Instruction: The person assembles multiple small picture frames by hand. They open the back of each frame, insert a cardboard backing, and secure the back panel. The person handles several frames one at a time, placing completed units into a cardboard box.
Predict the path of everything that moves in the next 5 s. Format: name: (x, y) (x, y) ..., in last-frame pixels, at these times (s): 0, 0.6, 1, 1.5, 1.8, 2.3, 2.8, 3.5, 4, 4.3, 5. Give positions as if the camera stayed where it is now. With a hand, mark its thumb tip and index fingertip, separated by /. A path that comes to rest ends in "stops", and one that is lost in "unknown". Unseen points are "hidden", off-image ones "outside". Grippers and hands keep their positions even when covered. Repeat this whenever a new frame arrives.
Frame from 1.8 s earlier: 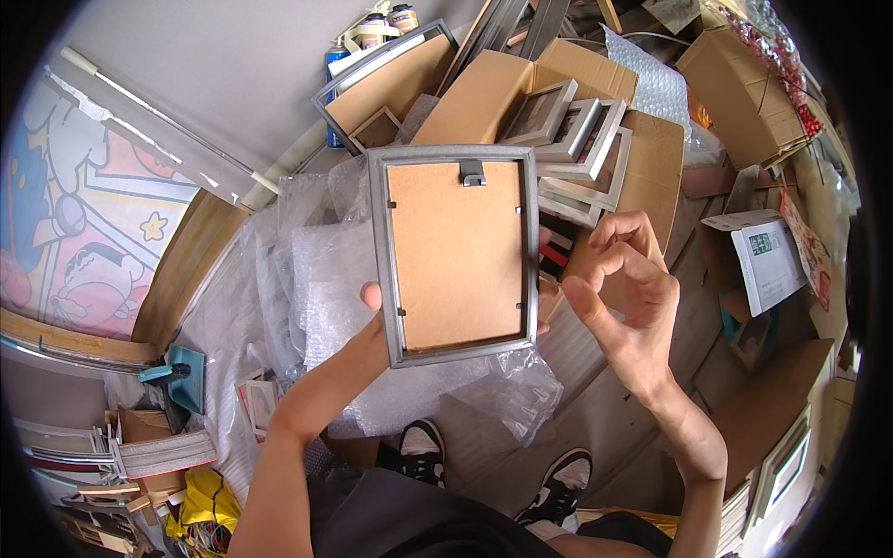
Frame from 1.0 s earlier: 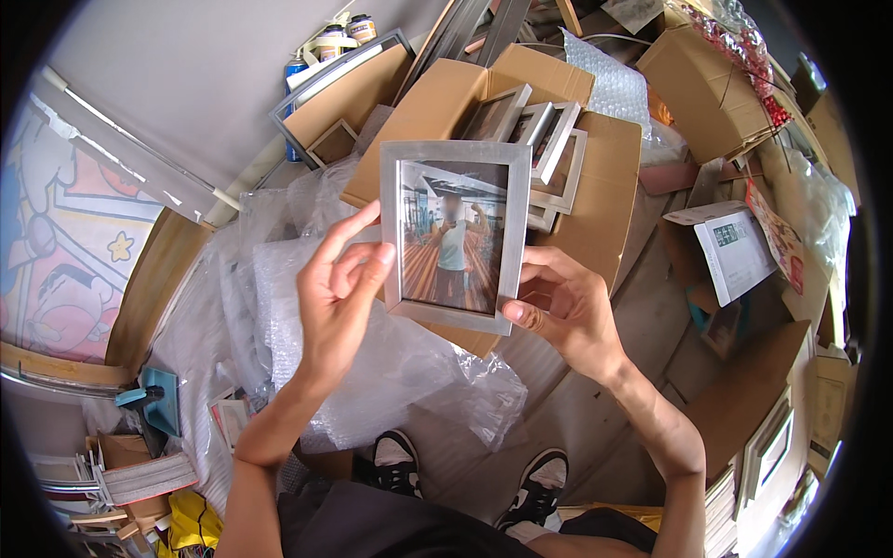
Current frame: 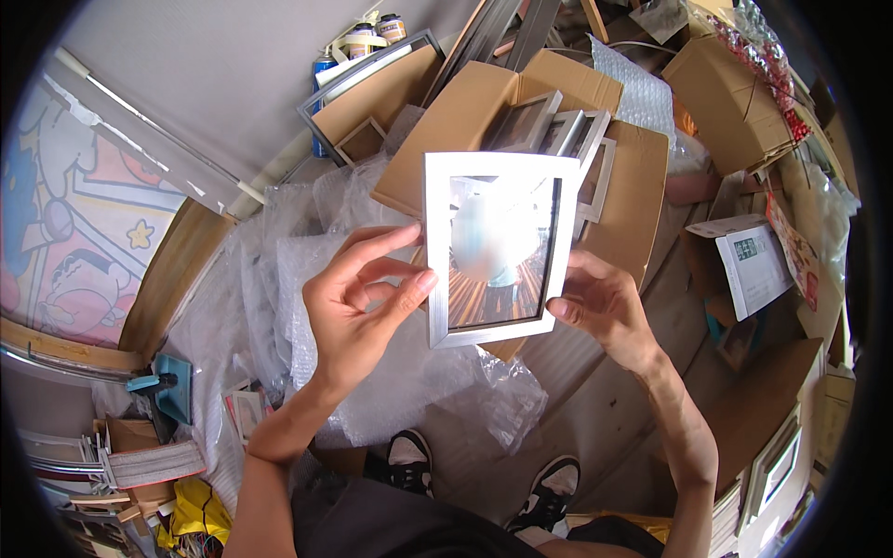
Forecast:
silver picture frame with gym photo: (498, 248) (505, 255) (499, 249) (487, 247) (487, 245) (441, 294) (449, 344) (462, 342) (458, 330) (464, 331) (469, 370)
left hand: (425, 277)/(415, 229) (427, 280)/(414, 238) (421, 277)/(409, 232) (414, 266)/(405, 226) (413, 264)/(407, 227) (404, 330)/(480, 243) (341, 350)/(504, 293) (387, 321)/(526, 301) (347, 313)/(522, 284) (377, 318)/(502, 271) (446, 281)/(513, 295)
right hand: (551, 306)/(541, 257) (551, 306)/(552, 266) (548, 316)/(544, 270) (543, 315)/(539, 268) (545, 313)/(539, 269) (457, 384)/(453, 340) (485, 302)/(487, 249) (503, 265)/(505, 246) (541, 249)/(539, 227) (497, 300)/(493, 269) (487, 309)/(472, 283)

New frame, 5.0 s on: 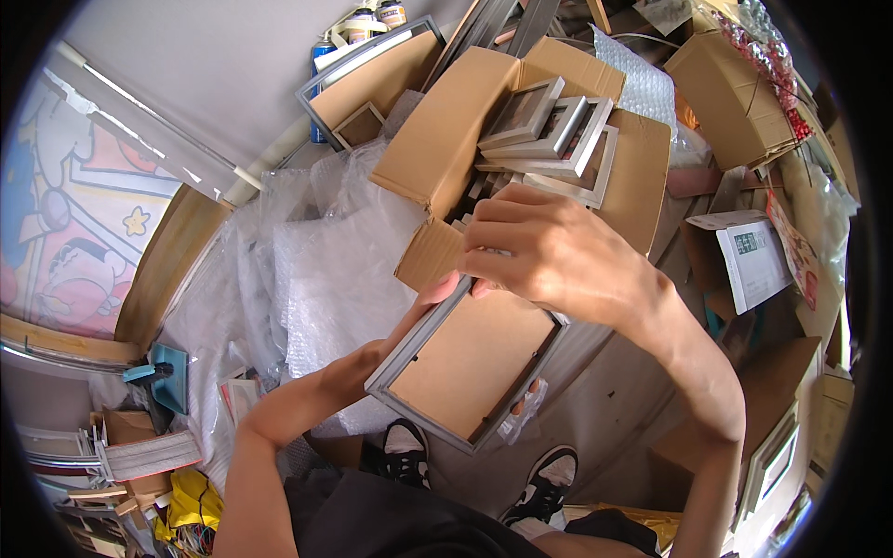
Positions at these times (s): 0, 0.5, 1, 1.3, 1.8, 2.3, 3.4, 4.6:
silver picture frame with gym photo: (467, 356) (476, 386) (464, 348) (436, 327) (439, 330) (443, 311) (478, 321) (477, 310)
left hand: (445, 265)/(512, 281) (471, 298)/(542, 336) (438, 272)/(514, 302) (400, 244)/(503, 278) (419, 263)/(504, 290) (389, 250)/(492, 271) (471, 378)/(481, 294) (436, 274)/(519, 289)
right hand: (487, 293)/(471, 266) (504, 315)/(504, 298) (523, 312)/(520, 287) (545, 356)/(511, 331) (535, 347)/(514, 331) (514, 329)/(522, 283) (512, 288)/(512, 279) (520, 250)/(530, 239)

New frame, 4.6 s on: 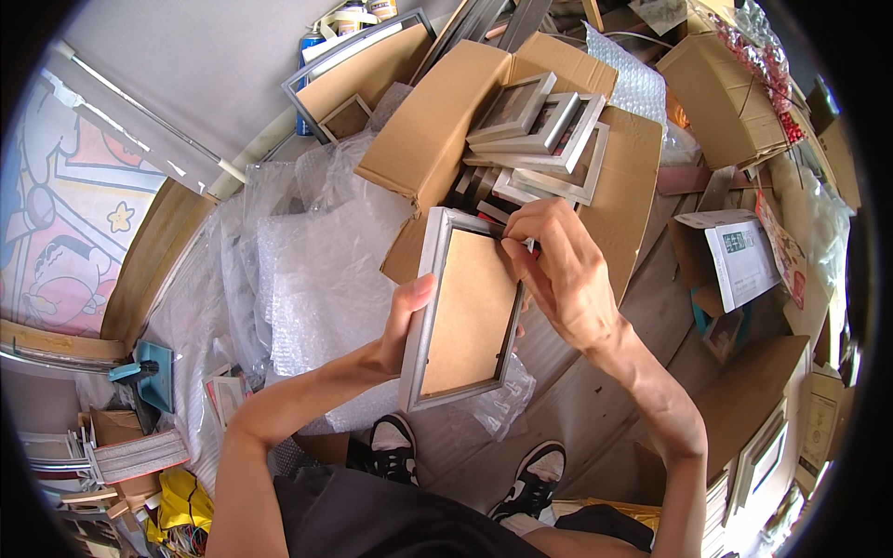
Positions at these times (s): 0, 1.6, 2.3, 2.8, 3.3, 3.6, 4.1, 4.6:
silver picture frame with gym photo: (466, 307) (454, 306) (449, 301) (456, 306) (452, 308) (446, 304) (446, 307) (429, 292)
left hand: (424, 270)/(509, 285) (412, 273)/(497, 283) (415, 261)/(489, 268) (434, 275)/(500, 291) (446, 283)/(486, 261) (437, 275)/(482, 264) (435, 288)/(480, 255) (343, 263)/(464, 230)
right hand: (510, 246)/(521, 235) (524, 248)/(509, 238) (519, 235)/(494, 222) (504, 241)/(511, 241) (477, 281)/(507, 242) (472, 299)/(486, 235) (460, 280)/(499, 246) (471, 335)/(481, 269)

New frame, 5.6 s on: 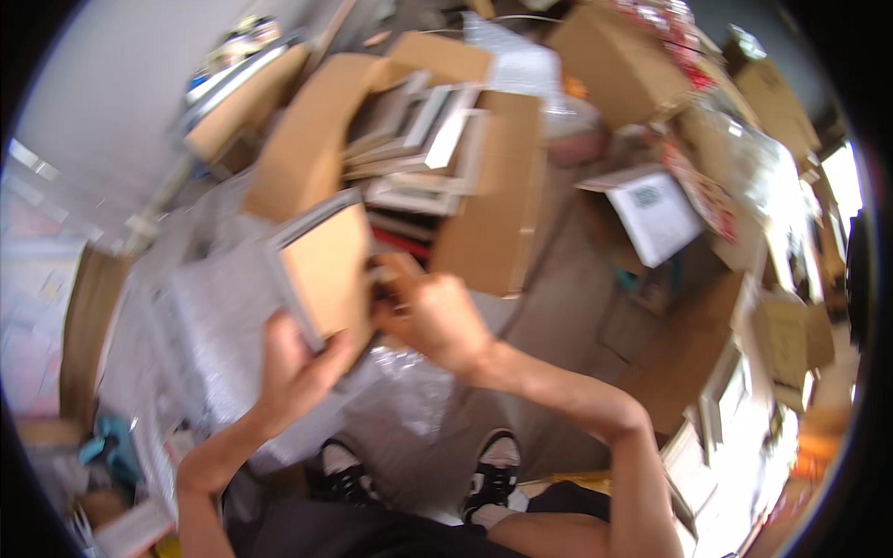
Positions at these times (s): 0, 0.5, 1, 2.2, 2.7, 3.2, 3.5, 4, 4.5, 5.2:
silver picture frame with gym photo: (324, 276) (555, 301) (736, 408) (737, 422) stops
silver picture frame with dark portrait: (416, 123) (416, 123) (416, 123) (412, 244) (419, 249) (408, 309) (391, 306) (458, 239) (747, 376) (737, 405)
white picture frame with group photo: (385, 114) (385, 114) (385, 114) (385, 114) (385, 114) (385, 114) (385, 114) (385, 114) (393, 127) (392, 131)
left hand: (343, 332)/(341, 321) (459, 336)/(467, 268) (417, 240)/(419, 197) (299, 279)/(306, 246) (331, 323)/(342, 289) (325, 333)/(330, 319) (310, 324)/(315, 312) (368, 308)/(371, 280) (370, 162)/(372, 123) (375, 166)/(376, 138)
right hand: (387, 305)/(388, 261) (463, 328)/(488, 264) (747, 419)/(746, 406) (450, 292)/(429, 269) (470, 299)/(444, 276) (491, 282)/(467, 264) (492, 297)/(469, 273) (535, 248)/(517, 236) (766, 389)/(760, 384) (751, 413)/(745, 411)

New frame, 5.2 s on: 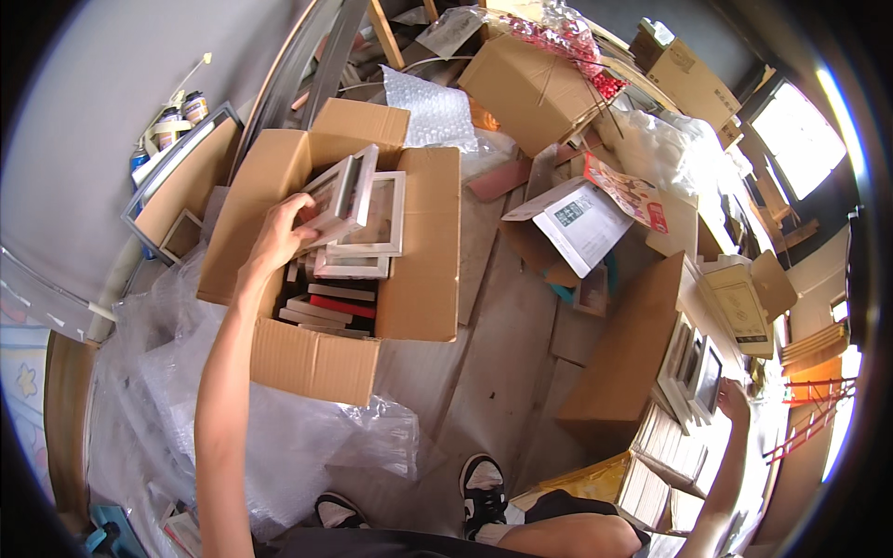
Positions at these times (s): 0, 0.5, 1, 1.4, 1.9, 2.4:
silver picture frame with dark portrait: (707, 377) (688, 391) stops
white picture frame with group photo: (326, 199) (369, 222) (373, 314) (401, 336) (390, 310) (465, 308)
left hand: (316, 235)/(314, 208) (338, 269)/(356, 258) (343, 378)/(340, 363) (315, 366)/(324, 346) (342, 365)/(338, 347) (304, 318)/(305, 270)
right hand: (725, 380)/(718, 379) (641, 288)/(617, 285) (466, 334)/(445, 314) (490, 328)/(465, 311) (431, 386)/(441, 253) (452, 382)/(505, 245)

